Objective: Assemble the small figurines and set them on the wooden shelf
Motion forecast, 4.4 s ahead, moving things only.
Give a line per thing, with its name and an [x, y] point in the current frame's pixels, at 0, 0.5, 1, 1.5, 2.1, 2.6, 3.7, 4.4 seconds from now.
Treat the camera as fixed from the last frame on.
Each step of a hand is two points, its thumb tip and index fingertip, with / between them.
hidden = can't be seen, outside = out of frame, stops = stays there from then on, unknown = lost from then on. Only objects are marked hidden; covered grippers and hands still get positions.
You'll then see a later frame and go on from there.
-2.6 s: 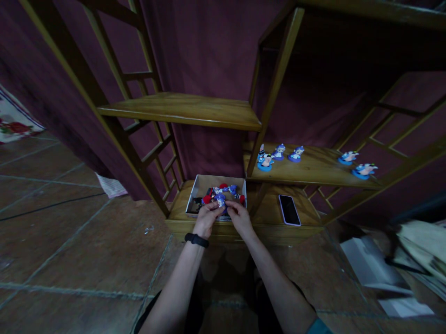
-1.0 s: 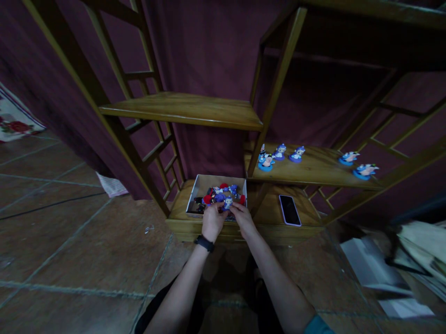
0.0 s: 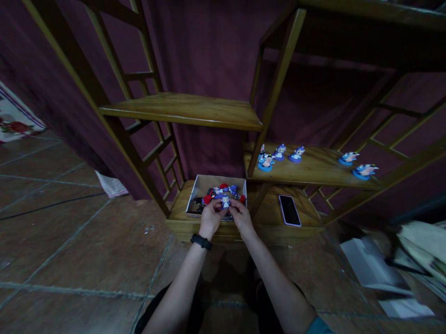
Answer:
purple and white figurine: [226, 201] [225, 202] [225, 202] [227, 202] [230, 202] [230, 203] [235, 200] [230, 204]
right hand: [231, 207]/[228, 200] [230, 208]/[227, 201] [231, 208]/[229, 199] [232, 207]/[232, 200] [234, 208]/[232, 200] [234, 208]/[233, 201] [236, 207]/[237, 204] [235, 207]/[234, 201]

